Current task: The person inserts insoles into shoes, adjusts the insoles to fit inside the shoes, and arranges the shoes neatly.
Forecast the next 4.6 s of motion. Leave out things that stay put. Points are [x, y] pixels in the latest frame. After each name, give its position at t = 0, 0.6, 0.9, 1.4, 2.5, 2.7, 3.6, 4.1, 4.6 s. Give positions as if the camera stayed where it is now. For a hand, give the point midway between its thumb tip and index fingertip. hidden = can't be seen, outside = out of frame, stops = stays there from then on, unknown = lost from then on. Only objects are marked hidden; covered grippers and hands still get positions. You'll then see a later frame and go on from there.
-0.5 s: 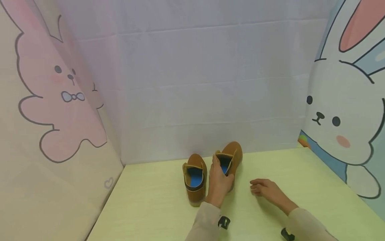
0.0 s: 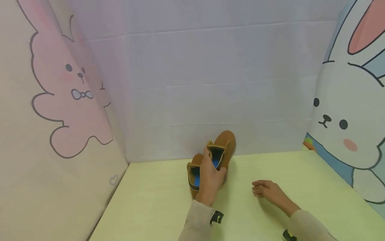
brown shoe with blue insole: [220, 155] [195, 148] [182, 148] [167, 157] [170, 173] [170, 173] [172, 175] [172, 178] [171, 178]
left hand: [212, 157] [188, 152] [174, 153] [160, 160] [165, 175] [166, 176] [169, 179] [170, 186] [168, 190]
right hand: [254, 186] [251, 186] [251, 186] [251, 186] [249, 186] [250, 186] [247, 187] stops

